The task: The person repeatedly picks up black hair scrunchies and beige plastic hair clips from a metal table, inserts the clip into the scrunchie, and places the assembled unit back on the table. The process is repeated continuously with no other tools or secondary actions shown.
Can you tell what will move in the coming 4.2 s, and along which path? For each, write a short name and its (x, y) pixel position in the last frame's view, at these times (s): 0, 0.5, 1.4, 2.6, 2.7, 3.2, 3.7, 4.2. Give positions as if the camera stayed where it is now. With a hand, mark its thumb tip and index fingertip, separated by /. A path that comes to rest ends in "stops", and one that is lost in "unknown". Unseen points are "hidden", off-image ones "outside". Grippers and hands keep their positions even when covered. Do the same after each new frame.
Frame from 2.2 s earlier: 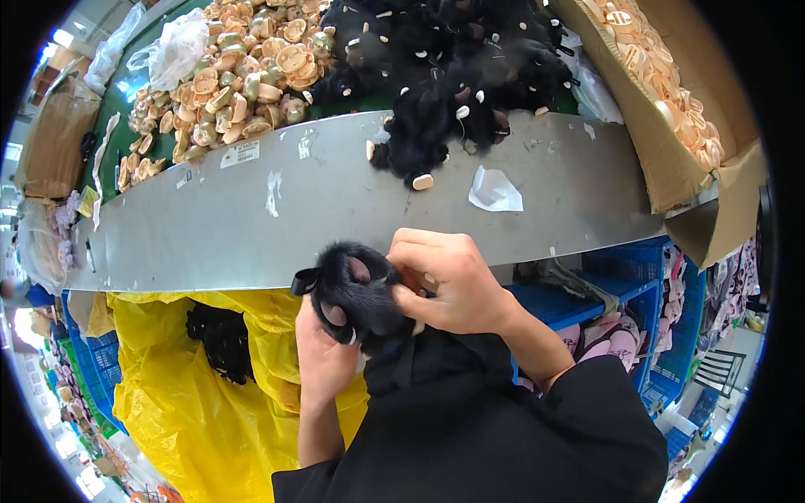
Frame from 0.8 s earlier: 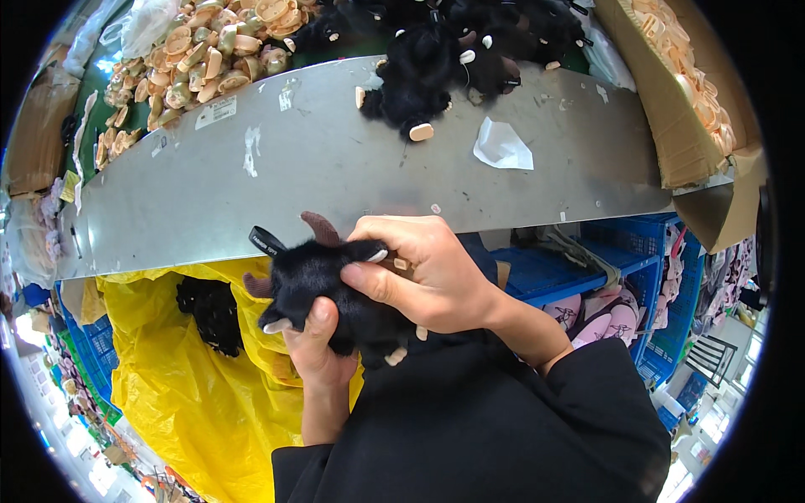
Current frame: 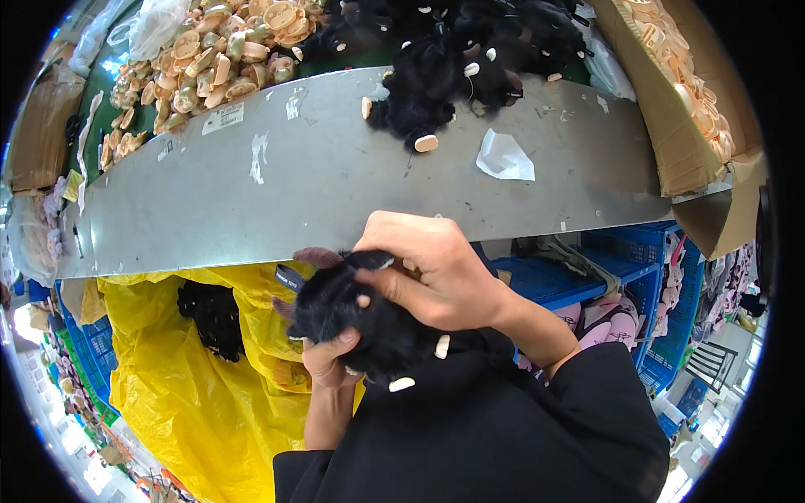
black horned plush toy: (352, 314) (328, 291) (319, 290) (363, 309) (355, 298) (350, 281) (356, 276) (363, 316)
gold domed plastic face piece: hidden (451, 247) (343, 300) (393, 258) (395, 271) (396, 269) (379, 265) (398, 321)
left hand: (347, 335)/(336, 268) (337, 276)/(315, 245) (337, 294)/(328, 282) (377, 345)/(369, 289) (372, 319)/(358, 275) (364, 285)/(351, 272) (376, 273)/(353, 274) (376, 327)/(357, 309)
right hand: (368, 275)/(360, 262) (417, 243)/(396, 211) (331, 322)/(325, 254) (380, 258)/(378, 245) (391, 261)/(383, 252) (369, 276)/(389, 235) (373, 265)/(374, 220) (417, 349)/(361, 279)

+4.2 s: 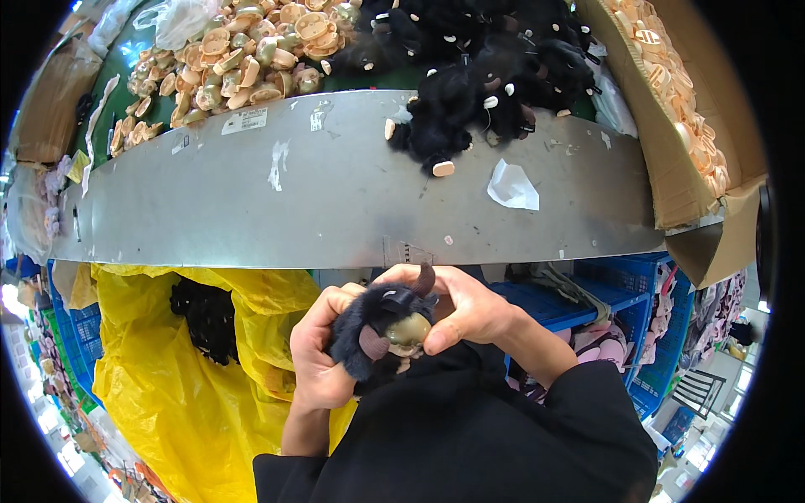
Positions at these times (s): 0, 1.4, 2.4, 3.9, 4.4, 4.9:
black horned plush toy: (375, 327) (384, 383) (419, 301) (377, 290) (376, 319) (381, 339)
beige slotted plastic clip: hidden hidden hidden (431, 284) (414, 316) (421, 335)
left hand: (388, 338)/(370, 320) (392, 390)/(361, 380) (437, 359)/(400, 292) (391, 294)/(377, 281) (393, 308)/(387, 286) (410, 320)/(402, 294)
right hand: (426, 359)/(371, 293) (389, 399)/(404, 388) (432, 314)/(434, 317) (423, 215)/(420, 249) (353, 260)/(393, 262) (349, 271)/(381, 258)

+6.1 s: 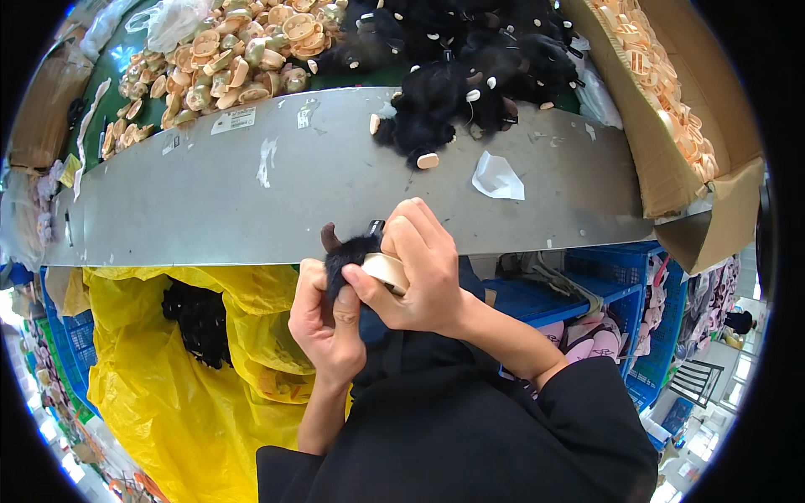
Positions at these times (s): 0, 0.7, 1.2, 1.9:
black horned plush toy: (348, 267) (321, 245) (252, 266) hidden
left hand: (359, 281)/(350, 290) (341, 256)/(336, 262) (249, 287)/(244, 293) (202, 263)/(195, 257)
right hand: (355, 268)/(392, 255) (333, 214)/(330, 218) (226, 162)/(235, 163) (219, 54)/(231, 38)

